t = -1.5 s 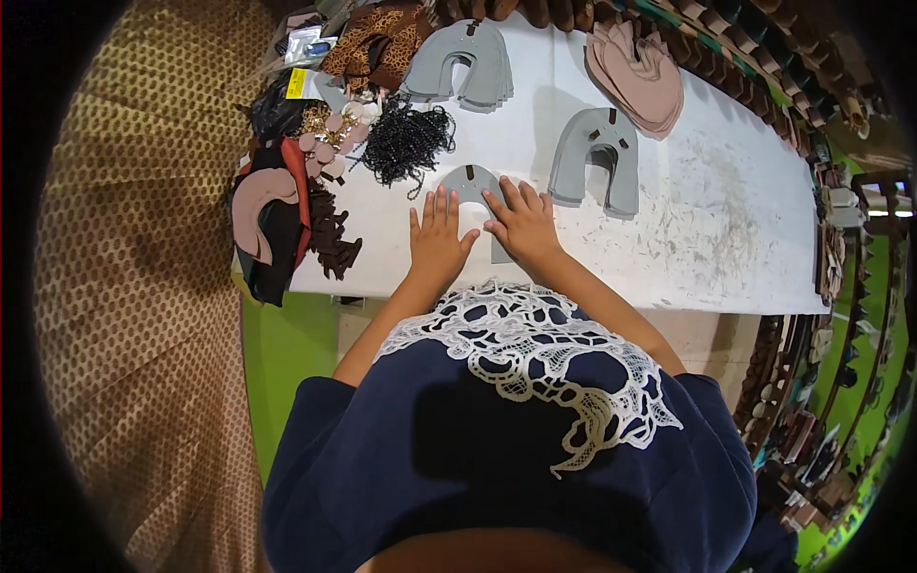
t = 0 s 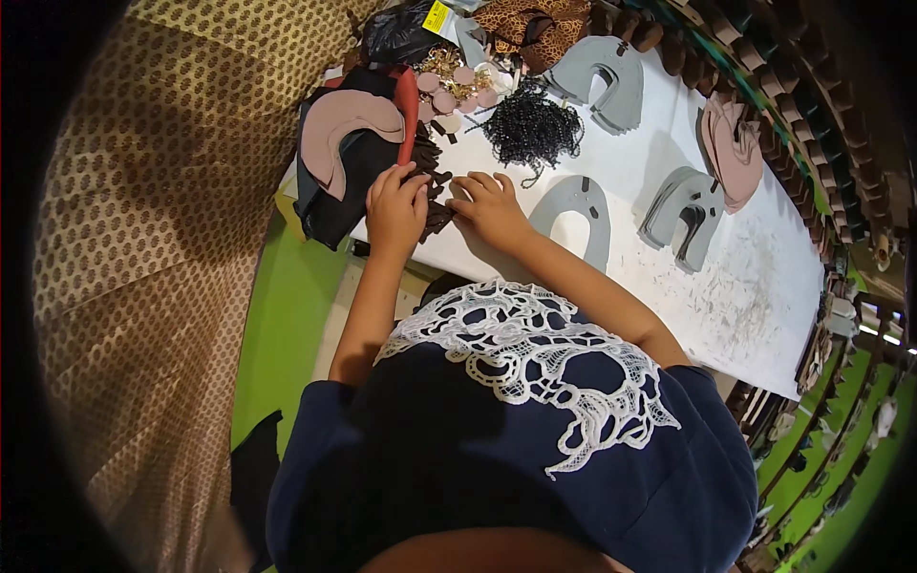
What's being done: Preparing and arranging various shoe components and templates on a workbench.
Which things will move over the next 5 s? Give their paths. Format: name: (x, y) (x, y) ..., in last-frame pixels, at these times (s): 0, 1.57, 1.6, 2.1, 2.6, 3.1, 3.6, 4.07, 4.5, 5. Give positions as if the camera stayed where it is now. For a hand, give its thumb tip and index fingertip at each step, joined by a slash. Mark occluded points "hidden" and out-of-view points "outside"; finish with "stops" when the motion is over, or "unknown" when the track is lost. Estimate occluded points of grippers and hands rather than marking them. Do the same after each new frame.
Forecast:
small dark brown strip: hidden (485, 206) (486, 205) (535, 217) (566, 213) (566, 216) (547, 206) (550, 199) stops
left hand: (421, 188)/(424, 177) (478, 209)/(464, 210) (480, 210)/(467, 211) (528, 220)/(526, 209) (563, 218)/(561, 210) (565, 223)/(559, 214) (547, 209)/(543, 203) (544, 200)/(544, 194) (540, 197)/(543, 192) (544, 198)/(551, 193)
right hand: (459, 218)/(454, 206) (494, 219)/(495, 209) (495, 220)/(497, 208) (540, 225)/(543, 215) (573, 227)/(578, 221) (574, 229)/(578, 225) (574, 224)/(579, 205) (576, 229)/(579, 212) unknown

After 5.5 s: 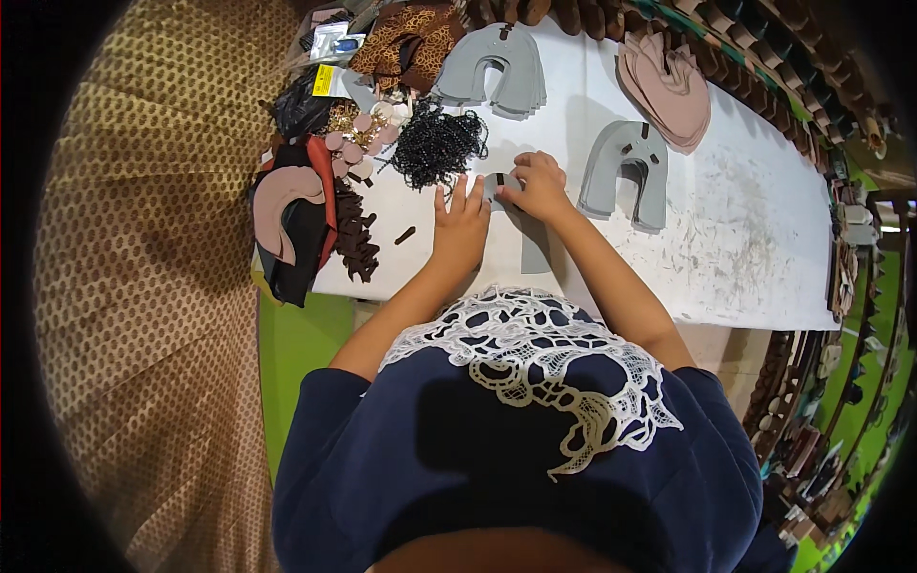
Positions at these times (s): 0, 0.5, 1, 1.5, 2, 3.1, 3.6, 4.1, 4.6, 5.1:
right hand: (503, 194)/(513, 180) (499, 194)/(509, 189) (488, 182)/(488, 182) (498, 196)/(494, 193) (501, 193)/(501, 193) (492, 205)/(502, 184) (524, 207)/(521, 191) (529, 225)/(525, 204) (529, 227)/(527, 209) (519, 231)/(518, 206)

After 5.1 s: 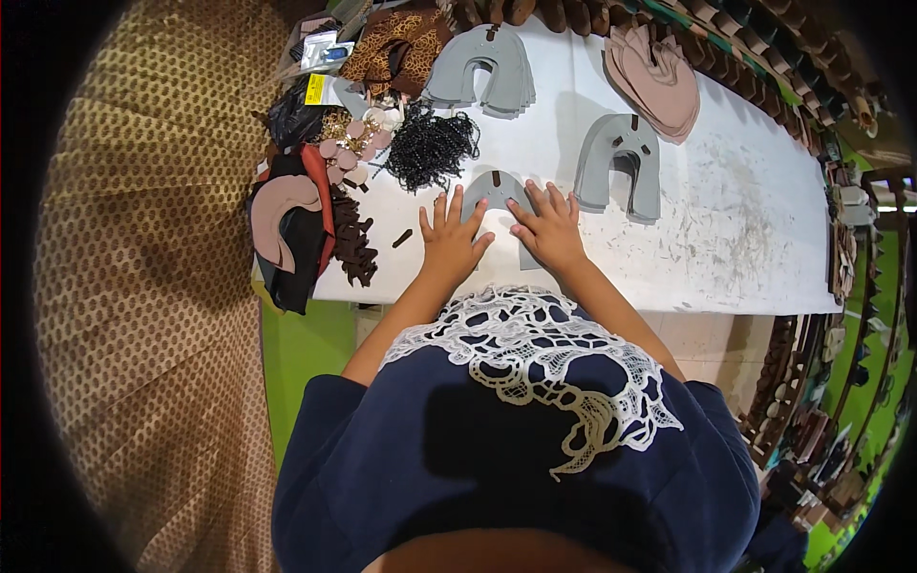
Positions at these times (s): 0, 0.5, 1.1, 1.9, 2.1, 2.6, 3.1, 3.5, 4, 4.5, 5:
gray U-shaped shoe upper: (496, 196) (496, 196) (496, 196) (496, 198) (498, 196) (601, 178) (622, 142) (630, 139) stops
small dark brown strip: (481, 204) (481, 204) (481, 204) (480, 204) (482, 204) (580, 185) (603, 143) hidden hidden hidden (617, 142)
left hand: (489, 235)/(484, 202) (470, 200)/(465, 190) (488, 211)/(488, 186) (468, 214)/(460, 204) (468, 208)/(463, 207) (556, 189)/(549, 189) (582, 144)/(575, 140) (607, 167)/(624, 132) (603, 164)/(616, 130) (531, 137)/(533, 113) (432, 104)/(440, 90)
right hand: (515, 229)/(512, 204) (523, 201)/(525, 187) (504, 215)/(503, 189) (529, 218)/(534, 205) (530, 215)/(536, 211) (617, 211)/(624, 212) (642, 164)/(646, 165) (612, 167)/(630, 136) unknown

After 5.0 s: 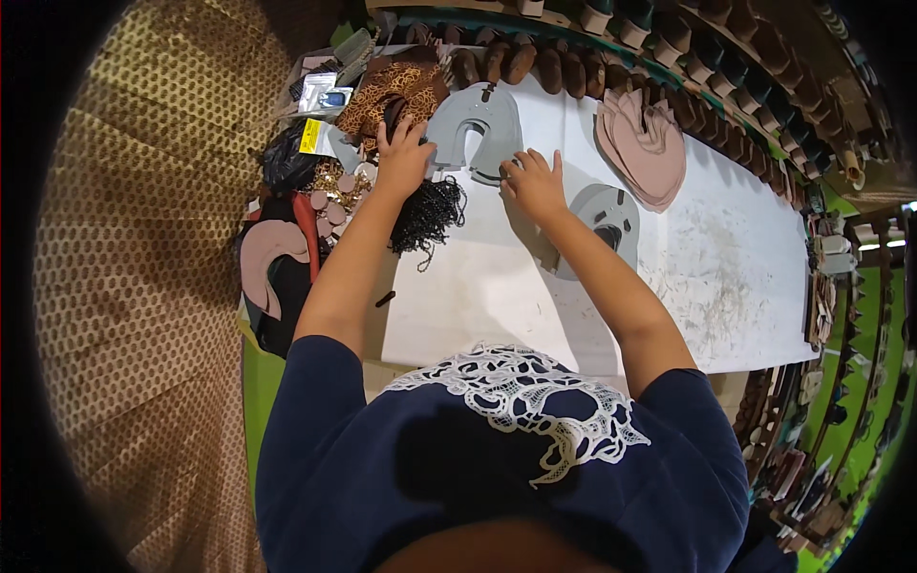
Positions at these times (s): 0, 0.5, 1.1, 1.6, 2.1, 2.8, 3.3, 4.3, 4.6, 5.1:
gray U-shaped shoe upper: (480, 107) (481, 110) (496, 236) (495, 256) stops
small dark brown strip: (384, 298) (384, 298) (384, 298) (384, 298) (384, 298) (384, 298) (384, 298) (424, 299) (457, 294) (503, 291)
left hand: (423, 161)/(431, 147) (434, 145)/(432, 142) (451, 293)/(449, 289) (488, 285)/(489, 254) (484, 298)/(472, 261) (487, 275)/(478, 241) (480, 285)/(470, 249) (418, 302)/(415, 301) (453, 296)/(450, 294) (491, 288)/(488, 288)
right hand: (508, 185)/(505, 165) (517, 169)/(516, 164) (535, 300)/(533, 290) (497, 289)/(503, 258) (499, 311)/(511, 273) (490, 265)/(499, 238) (486, 254)/(501, 226) (441, 300)/(432, 286) (466, 297)/(467, 292) (504, 294)/(505, 290)

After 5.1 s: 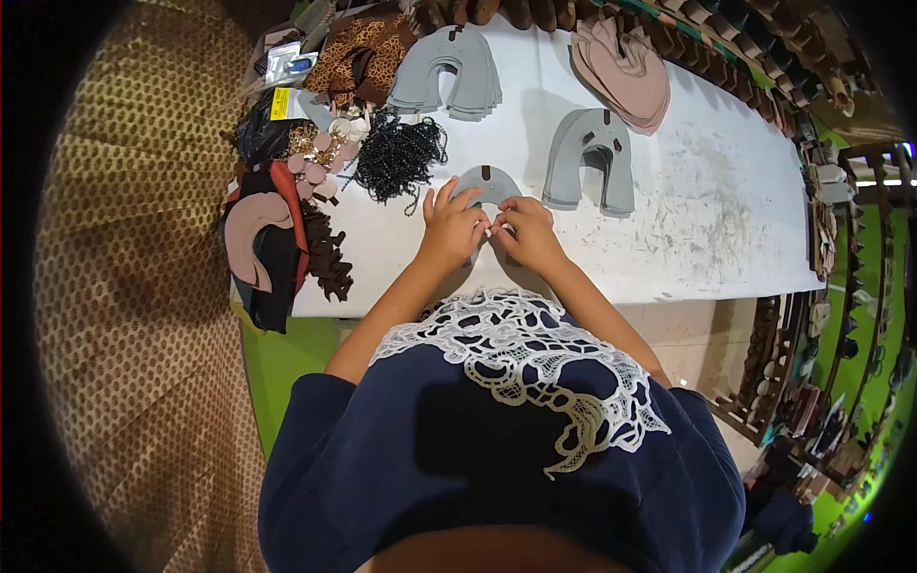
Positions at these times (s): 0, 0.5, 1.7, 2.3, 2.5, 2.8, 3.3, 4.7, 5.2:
small dark brown strip: (497, 225) (504, 196) (508, 200) (509, 201) (507, 200) (506, 196) (505, 197) hidden hidden
left hand: (485, 226)/(481, 226) (475, 201)/(463, 169) (496, 201)/(488, 194) (494, 201)/(489, 194) (495, 194)/(485, 192) (492, 189)/(485, 192) (490, 184)/(481, 187) (483, 234)/(473, 197) (434, 246)/(430, 228)
right hand: (499, 231)/(500, 227) (508, 199)/(512, 197) (502, 220)/(506, 201) (511, 233)/(515, 209) (511, 233)/(512, 207) (511, 231)/(509, 204) (511, 230)/(510, 203) (511, 226)/(508, 193) (487, 221)/(492, 217)

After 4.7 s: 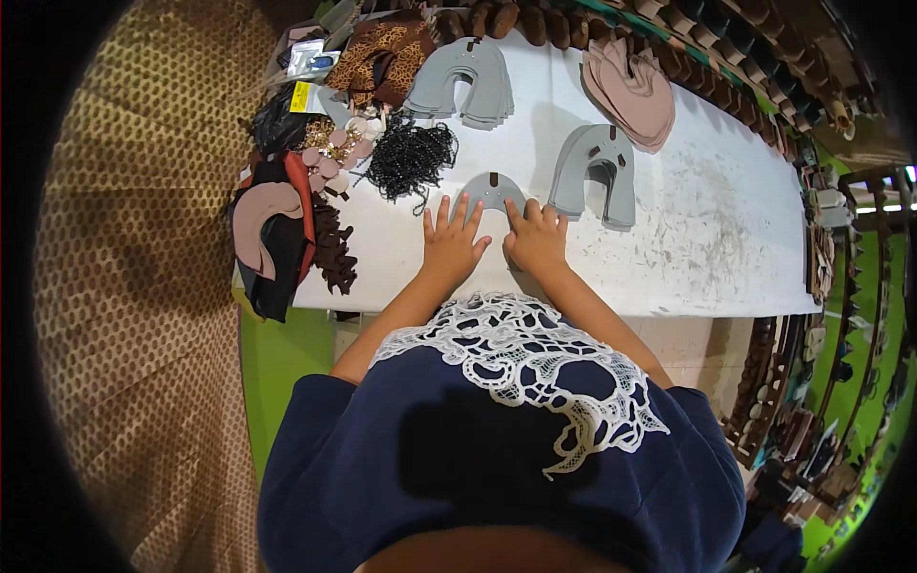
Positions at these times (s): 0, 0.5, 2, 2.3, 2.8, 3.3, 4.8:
small dark brown strip: hidden hidden (377, 220) (393, 220) (430, 224) (465, 224) (477, 200)
left hand: (487, 240)/(480, 204) (439, 247)/(436, 230) (371, 223)/(374, 212) (390, 228)/(390, 219) (421, 227)/(424, 224) (459, 230)/(456, 223) (474, 203)/(470, 199)
right hand: (515, 234)/(513, 202) (492, 227)/(496, 224) (378, 238)/(377, 228) (398, 232)/(402, 226) (445, 228)/(433, 219) (468, 229)/(471, 220) (496, 198)/(498, 170)

